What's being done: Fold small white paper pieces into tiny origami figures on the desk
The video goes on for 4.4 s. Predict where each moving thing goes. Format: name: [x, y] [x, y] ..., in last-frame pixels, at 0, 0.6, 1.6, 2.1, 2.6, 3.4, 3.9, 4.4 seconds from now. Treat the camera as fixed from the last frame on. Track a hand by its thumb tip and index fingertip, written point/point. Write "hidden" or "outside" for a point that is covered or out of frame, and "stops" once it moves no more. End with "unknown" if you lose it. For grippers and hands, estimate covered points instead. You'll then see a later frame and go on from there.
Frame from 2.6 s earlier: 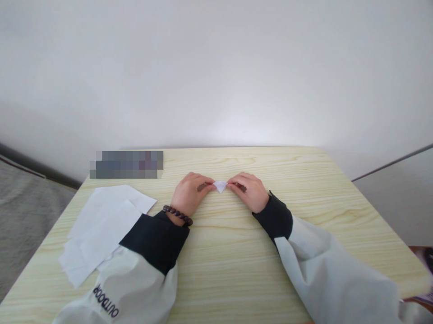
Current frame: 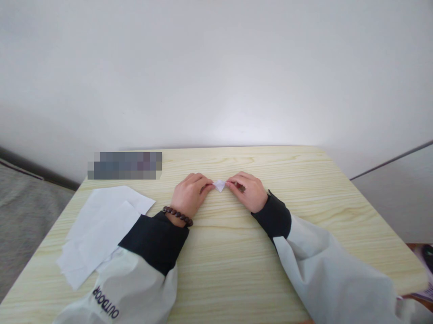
tiny white origami figure: [220, 185] [221, 185] [222, 185] [223, 184] [243, 170] [317, 161] stops
left hand: [214, 185]/[213, 186] [215, 186]/[213, 186] [215, 186]/[214, 186] [215, 185]/[214, 186] [221, 193]/[223, 181] [232, 191]/[232, 177] unknown
right hand: [227, 184]/[226, 186] [228, 183]/[227, 186] [229, 182]/[228, 184] [230, 182]/[229, 184] [250, 169]/[248, 170] [326, 161]/[323, 161] [329, 162]/[325, 162] [325, 162]/[328, 158]

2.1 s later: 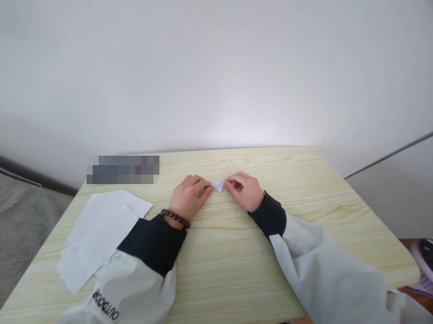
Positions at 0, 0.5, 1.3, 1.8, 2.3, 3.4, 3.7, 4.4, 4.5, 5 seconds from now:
tiny white origami figure: [219, 185] [238, 172] [312, 160] [315, 161] stops
small white paper sheet: [107, 235] [107, 235] [107, 235] [107, 235] [107, 235] [107, 235] [107, 235] [113, 242] [117, 239] [160, 220]
left hand: [212, 187]/[211, 187] [218, 195]/[220, 182] [229, 192]/[228, 179] unknown
right hand: [226, 183]/[226, 186] [246, 170]/[244, 171] [320, 160]/[317, 160] [323, 161]/[320, 161] [319, 161]/[322, 158] [232, 182]/[230, 178] [230, 181]/[227, 178] stops

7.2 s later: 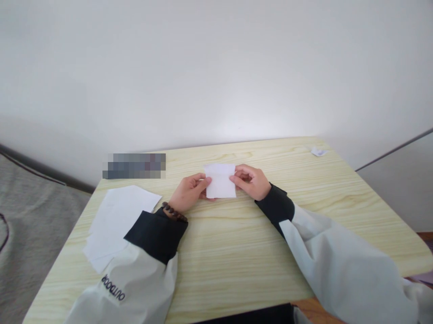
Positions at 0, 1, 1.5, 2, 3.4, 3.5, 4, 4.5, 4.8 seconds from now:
small white paper sheet: [221, 181] [218, 188] [218, 188] [218, 188] [219, 182] [219, 183] [220, 183] [222, 187] [225, 189]
left hand: [216, 180]/[216, 181] [218, 183]/[214, 180] [219, 182]/[216, 180] [220, 182]/[216, 180] [221, 176]/[218, 178] [221, 175]/[219, 178] [220, 174]/[218, 178] [224, 178]/[221, 181] [224, 180]/[222, 183]

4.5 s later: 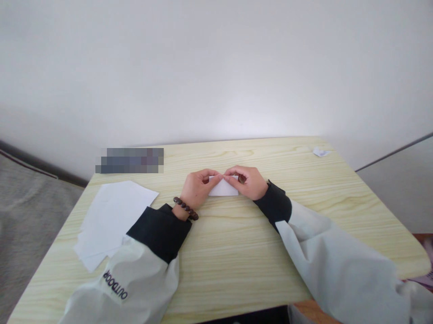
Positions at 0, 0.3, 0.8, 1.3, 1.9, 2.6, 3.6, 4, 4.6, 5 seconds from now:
right hand: [227, 178]/[225, 179] [227, 179]/[226, 179] [228, 180]/[228, 180] [234, 178]/[235, 177] [226, 182]/[225, 180] stops

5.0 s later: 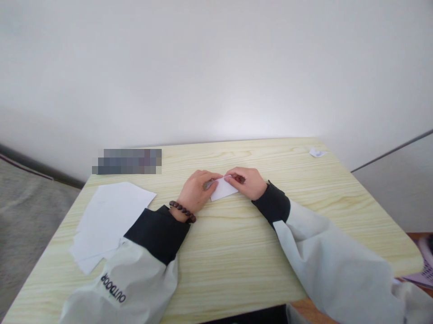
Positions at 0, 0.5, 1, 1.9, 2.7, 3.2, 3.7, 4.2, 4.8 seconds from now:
left hand: [217, 182]/[223, 178] [217, 185]/[222, 179] [216, 184]/[223, 178] [217, 185]/[223, 180] [216, 185]/[223, 181] [217, 185]/[222, 181] [219, 184]/[220, 180] [222, 185]/[221, 186] [221, 184]/[220, 187]
right hand: [226, 179]/[226, 180] [230, 181]/[226, 178] [233, 183]/[225, 184] [233, 184]/[226, 185] [238, 184]/[227, 184] [239, 185]/[233, 187] [232, 184]/[230, 185] [228, 186]/[227, 187] [231, 186]/[227, 189]

